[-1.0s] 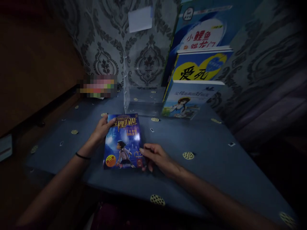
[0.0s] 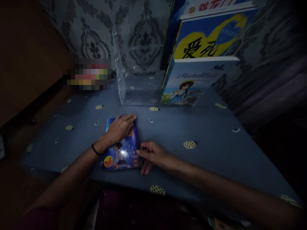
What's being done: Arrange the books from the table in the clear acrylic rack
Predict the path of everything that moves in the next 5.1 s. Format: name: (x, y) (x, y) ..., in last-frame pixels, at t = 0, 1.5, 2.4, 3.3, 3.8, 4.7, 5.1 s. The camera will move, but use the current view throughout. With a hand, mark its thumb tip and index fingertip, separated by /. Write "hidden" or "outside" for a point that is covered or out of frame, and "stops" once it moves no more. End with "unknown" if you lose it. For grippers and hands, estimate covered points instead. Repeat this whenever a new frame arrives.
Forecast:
dark blue book with gold title: (121, 143) (122, 142) (115, 145) (110, 135) (111, 134) (111, 133) (108, 135)
left hand: (132, 123)/(137, 118) (134, 169)/(144, 160) (113, 132)/(116, 128) (131, 137)/(129, 130) (128, 133)/(129, 129) (130, 141)/(132, 131) (98, 135)/(98, 127)
right hand: (131, 151)/(138, 155) (131, 135)/(128, 124) (132, 170)/(123, 155) (142, 127)/(135, 123) (142, 129)/(134, 124) (138, 137)/(129, 134) (138, 145)/(129, 141)

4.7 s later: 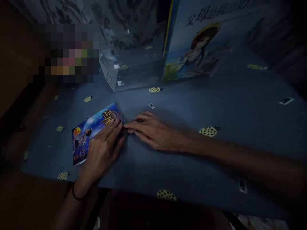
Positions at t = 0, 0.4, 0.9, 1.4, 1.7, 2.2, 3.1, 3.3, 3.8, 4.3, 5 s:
dark blue book with gold title: (97, 133) (98, 134) (97, 134) (107, 131) (108, 130) (108, 129) (107, 130) (104, 130) (107, 131) (122, 130) (162, 98)
left hand: (125, 137)/(127, 125) (86, 135)/(88, 125) (85, 138)/(87, 131) (124, 169)/(113, 149) (130, 160)/(118, 143) (115, 151)/(116, 143) (125, 161)/(119, 144) (117, 158)/(117, 144) (101, 125)/(100, 115) (106, 108)/(112, 110) (138, 93)/(141, 93)
right hand: (134, 132)/(121, 130) (135, 142)/(123, 138) (128, 148)/(117, 137) (122, 116)/(119, 101) (123, 121)/(118, 107) (135, 140)/(121, 132) (130, 160)/(122, 160) (127, 165)/(124, 164) (112, 145)/(111, 126) (126, 130)/(134, 108) (192, 97)/(188, 96)

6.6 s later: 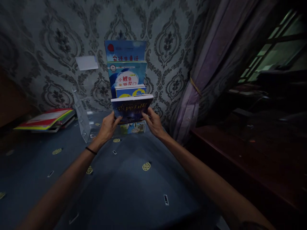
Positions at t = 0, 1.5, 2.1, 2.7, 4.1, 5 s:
dark blue book with gold title: (131, 110) (134, 119) stops
left hand: (120, 117)/(120, 117) (124, 124)/(121, 126) (124, 125)/(121, 126) (121, 119)/(120, 115) (53, 132)/(56, 126) (46, 123)/(49, 122)
right hand: (142, 113)/(140, 112) (145, 118)/(143, 112) (144, 119)/(143, 113) (144, 107)/(144, 102) (83, 176)/(78, 180) (87, 174)/(80, 177)

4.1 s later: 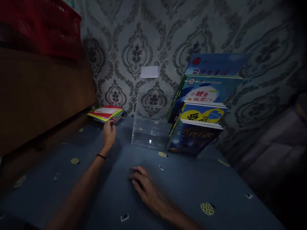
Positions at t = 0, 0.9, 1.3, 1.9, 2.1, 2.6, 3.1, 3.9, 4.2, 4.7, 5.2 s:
red picture puzzle book: (106, 112) (107, 111) (106, 113) (115, 159) (121, 188) (120, 189) (123, 187) (122, 185) (121, 183) stops
left hand: (112, 125)/(115, 121) (107, 116)/(108, 115) (103, 120)/(106, 119) unknown
right hand: (133, 180)/(128, 180) (136, 179)/(130, 178) (136, 179)/(130, 178) (143, 167)/(135, 164) (142, 171)/(137, 167) (132, 180)/(125, 172) (120, 156)/(119, 148) (121, 156)/(120, 148) (121, 156)/(120, 148) (139, 184)/(130, 174) (146, 183)/(136, 168)

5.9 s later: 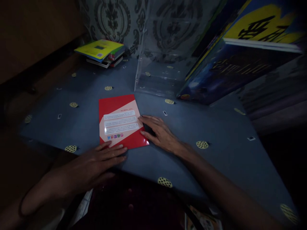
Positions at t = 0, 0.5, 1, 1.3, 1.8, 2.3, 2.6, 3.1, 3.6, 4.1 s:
red picture puzzle book: (121, 123) (119, 124) (122, 125) (122, 125) (120, 124) (117, 115) (126, 82) (120, 124) stops
left hand: (111, 173)/(128, 158) (103, 122)/(105, 112) (105, 120)/(106, 110) (106, 117)/(106, 109) (104, 105)/(103, 96) (106, 105)/(107, 95) (92, 98)/(105, 93) (102, 128)/(114, 130) (99, 118)/(106, 112) (100, 113)/(103, 104)
right hand: (140, 132)/(135, 118) (113, 121)/(106, 114) (114, 106)/(115, 97) (133, 107)/(132, 99) (135, 127)/(135, 115) (137, 125)/(136, 112) (155, 107)/(142, 103) (139, 123)/(136, 117) (137, 130)/(133, 123) (105, 117)/(100, 112)

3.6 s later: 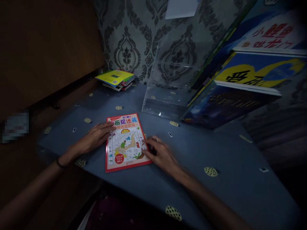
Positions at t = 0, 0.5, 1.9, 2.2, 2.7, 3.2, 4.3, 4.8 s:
left hand: (109, 134)/(116, 129) (110, 129)/(113, 122) (142, 152)/(152, 149) (143, 156)/(152, 152) (148, 167)/(153, 155) (142, 160)/(147, 156) (111, 130)/(111, 121) (113, 125)/(112, 116)
right hand: (143, 149)/(140, 142) (115, 134)/(110, 129) (130, 115)/(127, 112) (129, 117)/(127, 113) (130, 122)/(128, 119) (134, 135)/(130, 131) (136, 142)/(133, 135) (137, 142)/(134, 135)

